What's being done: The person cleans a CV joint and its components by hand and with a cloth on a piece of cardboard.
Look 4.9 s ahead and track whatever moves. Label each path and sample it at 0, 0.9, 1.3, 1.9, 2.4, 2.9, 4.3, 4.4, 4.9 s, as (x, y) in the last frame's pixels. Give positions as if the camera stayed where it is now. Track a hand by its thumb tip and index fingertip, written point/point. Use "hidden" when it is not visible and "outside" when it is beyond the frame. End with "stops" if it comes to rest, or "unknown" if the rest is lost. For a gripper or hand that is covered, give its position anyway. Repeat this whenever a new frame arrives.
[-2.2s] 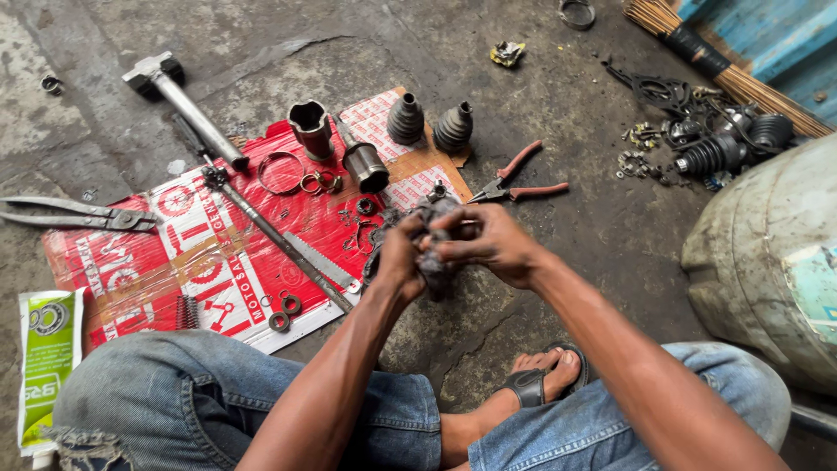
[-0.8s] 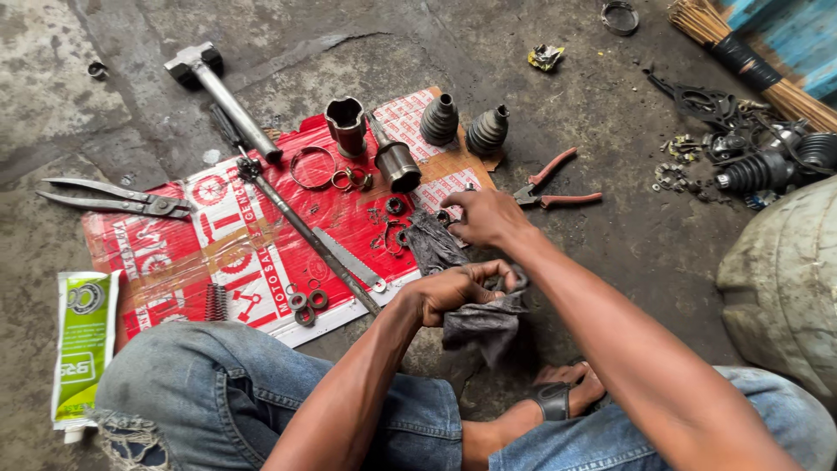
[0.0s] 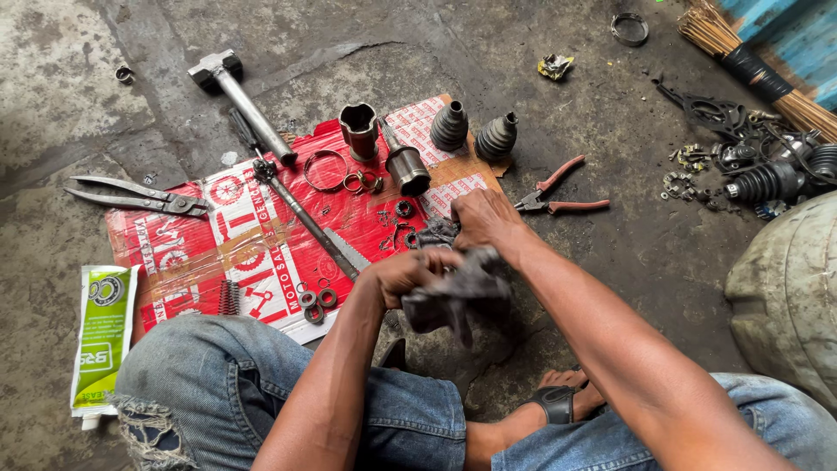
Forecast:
gray cleaning rag: (458, 293) (484, 263) (480, 257) (479, 244) (483, 245) (485, 251) (478, 243) stops
small metal roller ring: hidden (520, 242) hidden hidden hidden hidden (489, 253) stops
left hand: (445, 293)/(470, 271) (489, 240)/(506, 252) (467, 226)/(491, 230) (461, 221)/(486, 232) (479, 240)/(482, 232) (474, 236)/(488, 240) (481, 252)/(486, 243) (482, 247)/(491, 245) (475, 248)/(484, 230)
right hand: (467, 235)/(469, 223) (527, 253)/(523, 234) (513, 282)/(485, 243) (477, 284)/(478, 275) (503, 251)/(514, 241) (518, 247)/(508, 247) (492, 256)/(496, 241) (491, 251)/(495, 241) (496, 260)/(493, 235)

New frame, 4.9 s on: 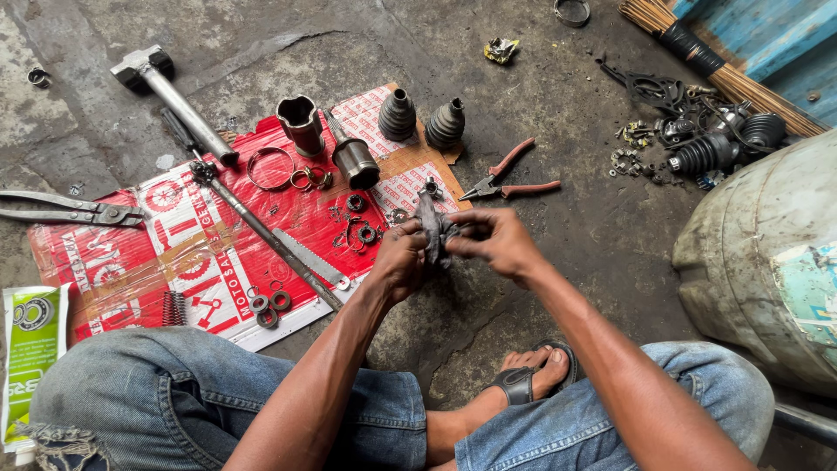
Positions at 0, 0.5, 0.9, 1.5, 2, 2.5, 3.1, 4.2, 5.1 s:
small metal roller ring: (449, 239) (450, 237) (454, 230) (452, 234) (467, 231) (447, 236) (462, 235) (458, 230) (456, 233)
left hand: (434, 239)/(442, 221) (434, 239)/(441, 235) (440, 243)/(446, 239) (430, 246)/(438, 233) (432, 257)/(439, 221) (418, 239)/(417, 224) (430, 250)/(427, 225) (431, 235)/(427, 226) (431, 249)/(435, 228)
right hand: (454, 250)/(452, 225) (445, 252)/(450, 231) (452, 239)/(452, 231) (455, 244)/(446, 223) (460, 242)/(458, 228) (450, 255)/(440, 226) (454, 256)/(453, 225) (451, 241)/(456, 233) (462, 229)/(459, 229)

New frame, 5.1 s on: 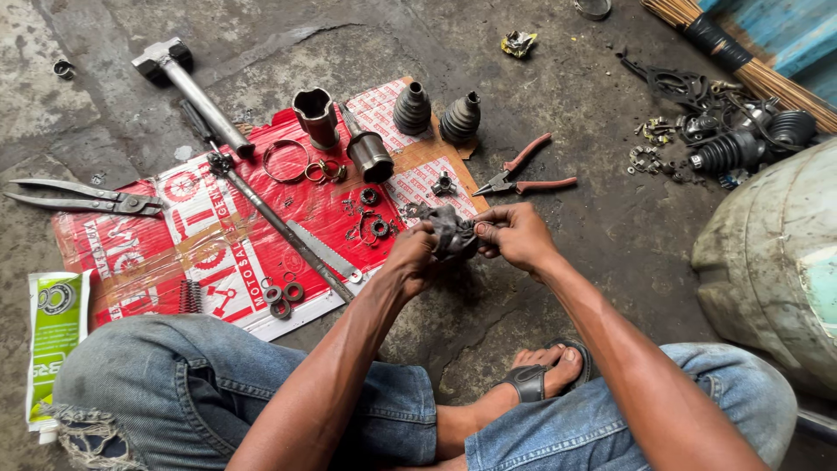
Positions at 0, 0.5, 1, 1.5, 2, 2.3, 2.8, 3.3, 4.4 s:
gray cleaning rag: (449, 232) (447, 223) (442, 214) (447, 219) (452, 224) (436, 225) (434, 223) (414, 215) (434, 231)
small metal roller ring: (467, 230) (471, 228) (475, 226) (461, 238) (495, 223) (481, 241) (462, 243) (462, 234) (470, 239)
left hand: (442, 246)/(446, 225) (436, 235)/(434, 213) (430, 224)/(419, 198) (446, 233)/(438, 200) (438, 216)/(452, 214) (426, 210)/(436, 190) (416, 210)/(444, 202) (380, 197)/(408, 203) (416, 199)/(439, 215)
right hand: (474, 226)/(471, 226) (468, 233)/(479, 224) (476, 239)/(475, 207) (467, 241)/(476, 201) (491, 233)/(488, 213) (476, 259)/(477, 234) (460, 256)/(460, 234) (453, 271)/(474, 238) (468, 237)/(468, 232)

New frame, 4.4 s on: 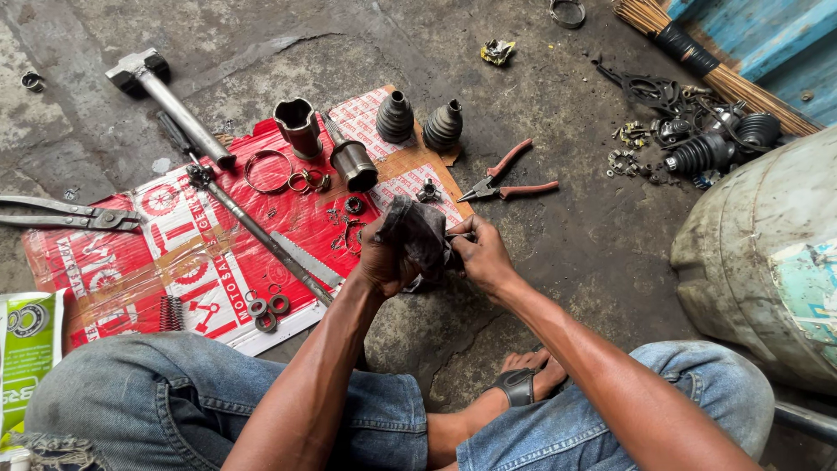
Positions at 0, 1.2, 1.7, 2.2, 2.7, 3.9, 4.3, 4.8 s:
gray cleaning rag: (418, 235) (422, 249) (416, 246) (433, 239) (427, 241) (425, 258) (448, 258) (450, 255)
small metal roller ring: (455, 242) hidden (440, 258) hidden hidden hidden (271, 324) (269, 327)
left hand: (400, 204)/(423, 219) (389, 213)/(408, 219) (402, 211)/(415, 227) (440, 234)/(446, 240) (378, 202)/(394, 208) (426, 231)/(439, 232) (422, 234)/(437, 237) (438, 244)/(449, 251)
right hand: (454, 240)/(453, 235) (459, 276)/(455, 250) (446, 260)/(439, 245) (446, 251)/(450, 251) (479, 243)/(474, 217) (399, 250)/(397, 221) (291, 316)/(267, 315) (286, 294)/(289, 274)

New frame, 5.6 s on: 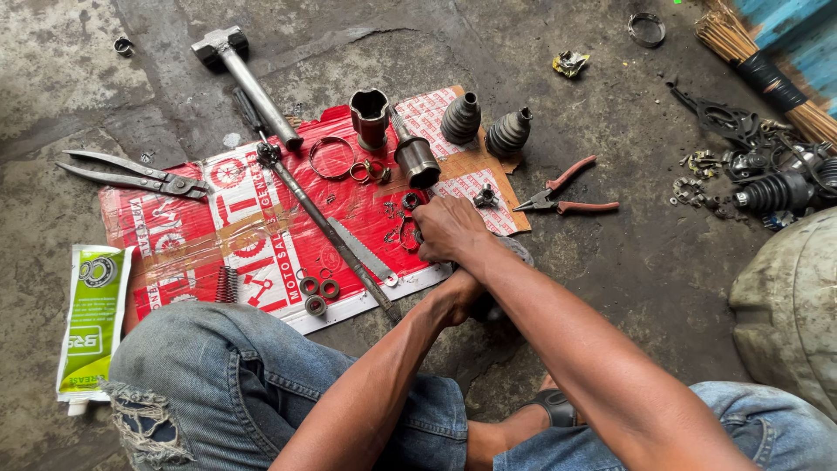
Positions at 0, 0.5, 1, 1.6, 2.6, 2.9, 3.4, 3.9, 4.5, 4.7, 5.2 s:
small metal roller ring: (422, 234) (481, 198) (583, 244) hidden hidden hidden hidden hidden hidden hidden hidden
left hand: (504, 264)/(509, 276) (504, 257)/(513, 270) (472, 218)/(487, 234) (487, 251)/(509, 255) (478, 249)/(487, 254) (488, 254)/(497, 251) (478, 243)/(485, 243) (494, 260)/(493, 248) (506, 259)/(504, 260) (508, 267)/(507, 256) (484, 235)/(486, 245)
right hand: (429, 246)/(433, 231) (467, 216)/(473, 202) (577, 255)/(573, 246) (542, 276)/(545, 235) (540, 276)/(543, 263) (538, 258)/(531, 250) (502, 293)/(505, 248) (532, 267)/(526, 246) (515, 269)/(522, 257) (520, 260)/(521, 254) (525, 273)/(531, 252)

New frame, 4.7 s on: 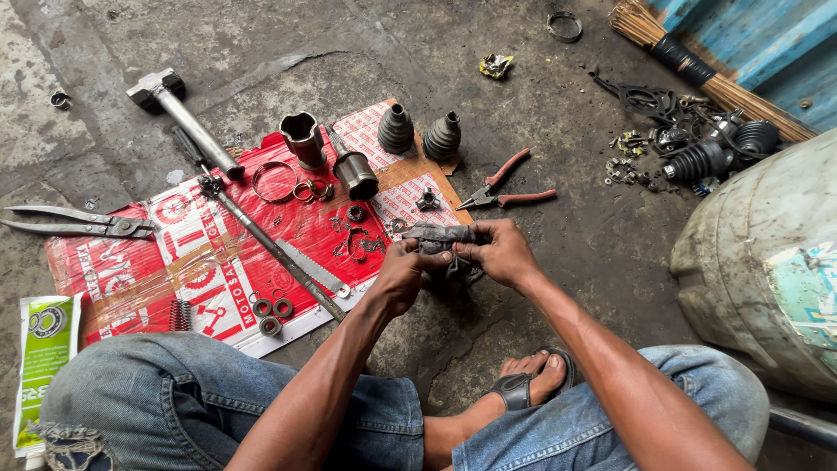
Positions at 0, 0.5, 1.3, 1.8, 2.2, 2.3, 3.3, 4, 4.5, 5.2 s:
small metal roller ring: hidden hidden (444, 256) (449, 243) (446, 239) (446, 239) hidden hidden hidden hidden
left hand: (446, 258)/(444, 247) (420, 231)/(426, 240) (433, 234)/(437, 242) (432, 246)/(427, 243) (435, 238)/(445, 241) (435, 237)/(446, 241) (443, 248)/(435, 238) (434, 242)/(428, 237) (442, 246)/(441, 240) (435, 236)/(435, 233)
right hand: (456, 250)/(458, 244) (463, 262)/(468, 241) (437, 277)/(440, 241) (451, 242)/(449, 236) (446, 249)/(455, 239) (447, 245)/(459, 244) (453, 265)/(448, 242) (449, 251)/(439, 242) (453, 247)/(454, 238) (465, 239)/(456, 228)

